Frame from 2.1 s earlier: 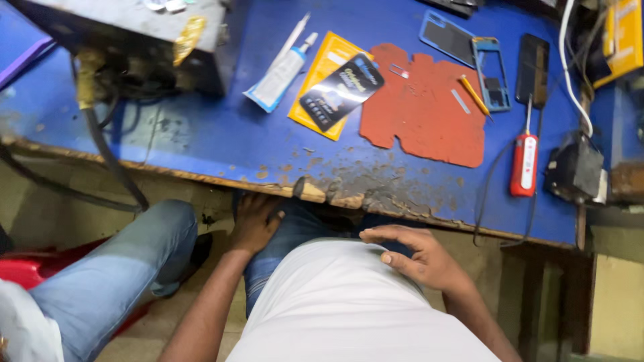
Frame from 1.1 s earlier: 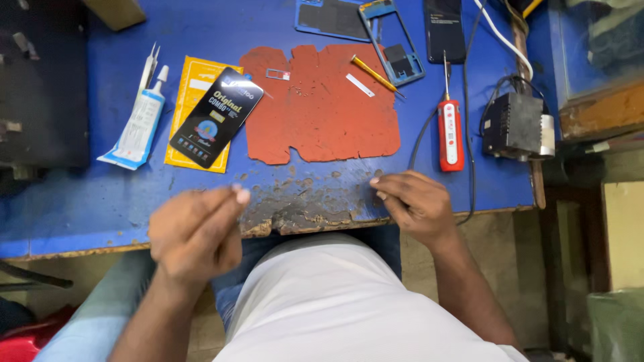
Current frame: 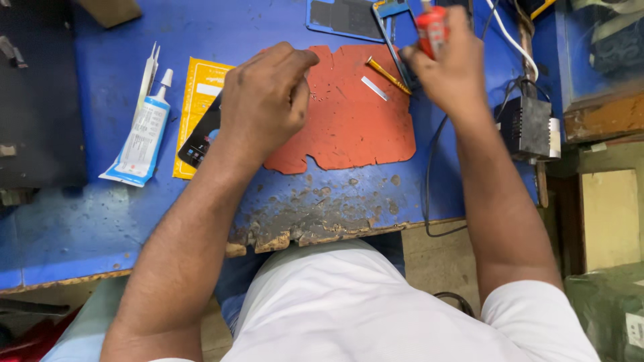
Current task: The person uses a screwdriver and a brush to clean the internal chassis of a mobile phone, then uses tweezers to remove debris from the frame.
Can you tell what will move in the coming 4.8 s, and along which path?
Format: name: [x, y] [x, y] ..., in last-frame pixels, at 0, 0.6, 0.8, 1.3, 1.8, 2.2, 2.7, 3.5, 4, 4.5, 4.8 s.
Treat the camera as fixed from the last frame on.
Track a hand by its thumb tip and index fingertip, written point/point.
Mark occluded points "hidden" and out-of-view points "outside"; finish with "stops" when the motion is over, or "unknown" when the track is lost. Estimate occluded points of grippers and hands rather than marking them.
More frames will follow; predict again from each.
red electric rotary tool with metal shaft: [433, 32] [403, 17] [398, 16] [365, 113] [425, 152] [464, 160] [453, 149] [443, 141] [436, 142] [428, 140] [435, 141]
blue phone chassis frame: [396, 40] [381, 27] [380, 26] [326, 91] [340, 150] [356, 147] stops
left hand: [300, 74]/[311, 61] [258, 43]/[270, 32] [255, 45]/[267, 32] [239, 42]/[251, 26] [318, 116]/[305, 90] [338, 183]/[338, 124] [334, 178]/[339, 120] [332, 179]/[338, 120] [332, 180]/[337, 120] [332, 179]/[336, 120] [326, 179]/[335, 119]
right hand: [410, 49]/[434, 22] [390, 46]/[403, 10] [388, 42]/[405, 10] [367, 126]/[370, 90] [404, 166]/[415, 132] [444, 167]/[457, 141] [445, 164]/[446, 130] [437, 154]/[435, 122] [429, 153]/[427, 121] [423, 155]/[419, 120] [429, 154]/[427, 122]

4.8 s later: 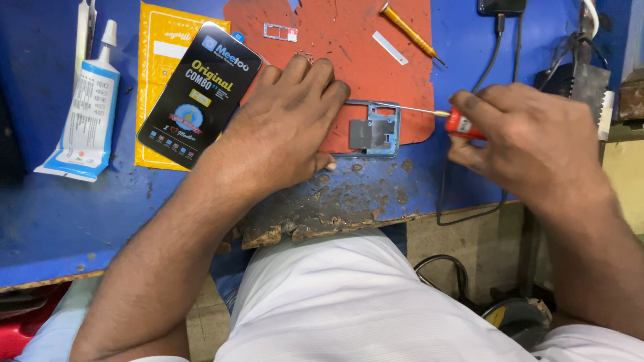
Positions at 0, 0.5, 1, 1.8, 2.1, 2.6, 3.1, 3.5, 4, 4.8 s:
red electric rotary tool with metal shaft: [466, 124] [459, 127] [426, 126] [371, 127] [351, 127] [331, 127] [346, 125] [324, 123] [459, 55] [448, 106]
blue phone chassis frame: [360, 128] [346, 130] [342, 130] [336, 130] [333, 128] [330, 128] [332, 128] [330, 128] [335, 129] [276, 163]
left hand: [324, 162]/[340, 88] [297, 164]/[299, 94] [285, 140]/[298, 79] [285, 124]/[267, 104] [285, 123]/[271, 104] [287, 124]/[270, 105] [284, 118]/[268, 100] [287, 124]/[265, 104] [288, 120]/[261, 103] [267, 15]/outside
right hand: [455, 140]/[461, 98] [451, 144]/[461, 103] [425, 142]/[434, 95] [398, 131]/[400, 92] [389, 131]/[389, 89] [378, 129]/[374, 86] [391, 130]/[387, 88] [381, 117]/[371, 80] [454, 61]/[479, 24] [392, 51]/[404, 51]

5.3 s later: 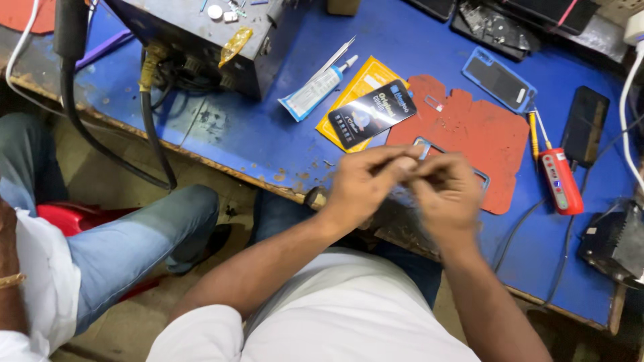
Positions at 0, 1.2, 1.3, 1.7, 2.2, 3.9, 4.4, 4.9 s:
blue phone chassis frame: [450, 161] [450, 161] [450, 161] [450, 161] [450, 161] [450, 161] [450, 161] [473, 171]
thin metal blade strip: [411, 169] [382, 164] [381, 168] [397, 170] [394, 182] hidden [483, 197] [483, 167]
left hand: [410, 161]/[419, 150] [365, 172]/[366, 167] [376, 175]/[375, 172] [393, 185]/[394, 182] [389, 189]/[386, 187] [358, 166]/[356, 160] [437, 195]/[444, 163] [432, 195]/[450, 134]
right hand: [411, 171]/[425, 168] [389, 183]/[379, 163] [390, 184]/[380, 164] [400, 192]/[394, 167] [394, 200]/[394, 177] [407, 78]/[412, 78] [473, 203]/[479, 195] [482, 176]/[483, 171]

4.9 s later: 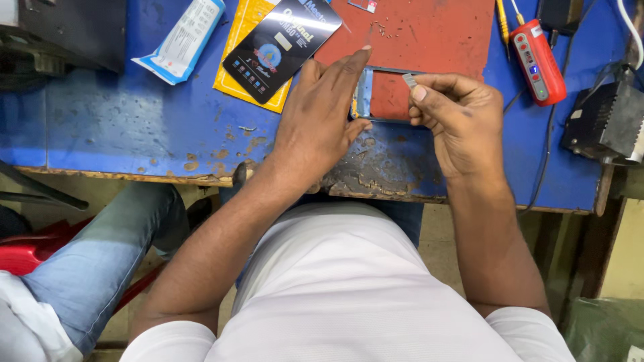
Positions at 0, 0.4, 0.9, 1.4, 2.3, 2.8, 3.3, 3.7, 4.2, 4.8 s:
blue phone chassis frame: [392, 96] [376, 94] [321, 114] [321, 114] [321, 114] [321, 114] [321, 114] [321, 114] [379, 88] [395, 77]
thin metal blade strip: [411, 81] [386, 86] [247, 113] [254, 121] [267, 134] [242, 120] [216, 106] [313, 122] [367, 66] [365, 69]
left hand: [366, 131]/[362, 46] [368, 111]/[364, 67] [229, 89]/[236, 84] [220, 106]/[225, 98] [257, 149]/[250, 149] [227, 114]/[226, 119] [225, 114]/[216, 96] [308, 120]/[291, 94] [367, 122]/[356, 38] [363, 123]/[341, 28]
right hand: [418, 90]/[417, 82] [393, 93]/[394, 83] unknown

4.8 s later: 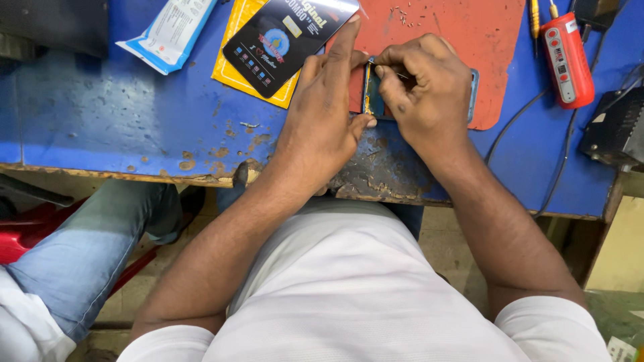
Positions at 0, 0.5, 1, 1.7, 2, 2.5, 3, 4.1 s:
blue phone chassis frame: [413, 93] [409, 89] [418, 86] [421, 90] [418, 94] [415, 99] [436, 110] [488, 130]
thin metal blade strip: [373, 63] [373, 66] [372, 87] [371, 97] [367, 113] [413, 109] [458, 105] [474, 152]
left hand: [369, 123]/[349, 19] [369, 122]/[348, 18] [369, 120]/[358, 24] [365, 121]/[369, 28] [360, 122]/[367, 28] [346, 122]/[367, 30] [357, 112]/[374, 33] [413, 156]/[423, 144]
right hand: [385, 69]/[387, 63] [387, 75]/[386, 69] [384, 91]/[385, 84] [383, 102]/[383, 92] [374, 114]/[374, 105] [383, 123]/[374, 111] [469, 106]/[474, 108] [484, 156]/[484, 150]

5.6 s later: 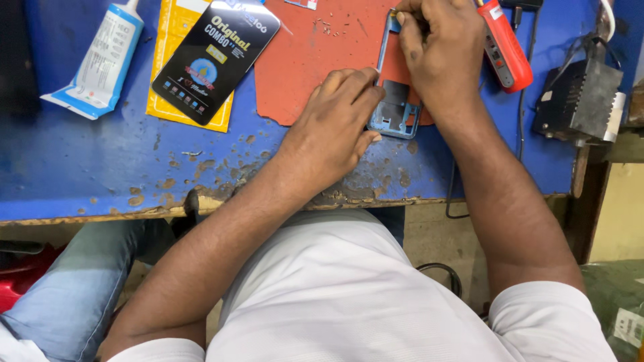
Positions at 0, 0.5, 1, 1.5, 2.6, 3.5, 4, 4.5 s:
blue phone chassis frame: [399, 76] [398, 77] [396, 79] [401, 75] [400, 81] [400, 85] [393, 78] [393, 105]
thin metal blade strip: [395, 12] [393, 16] [386, 58] [375, 95] [366, 131] [419, 120] [430, 114] [460, 123]
left hand: [376, 141]/[382, 91] [376, 140]/[381, 92] [375, 141]/[377, 68] [373, 142]/[376, 59] [367, 139]/[378, 65] [350, 138]/[380, 69] [374, 140]/[375, 66] [342, 130]/[391, 55]
right hand: [410, 19]/[410, 18] [410, 24]/[409, 20] [397, 62]/[396, 57] [388, 99]/[387, 91] [378, 133]/[377, 124] [429, 120]/[431, 118] [438, 117]/[436, 112] [470, 129]/[469, 119]

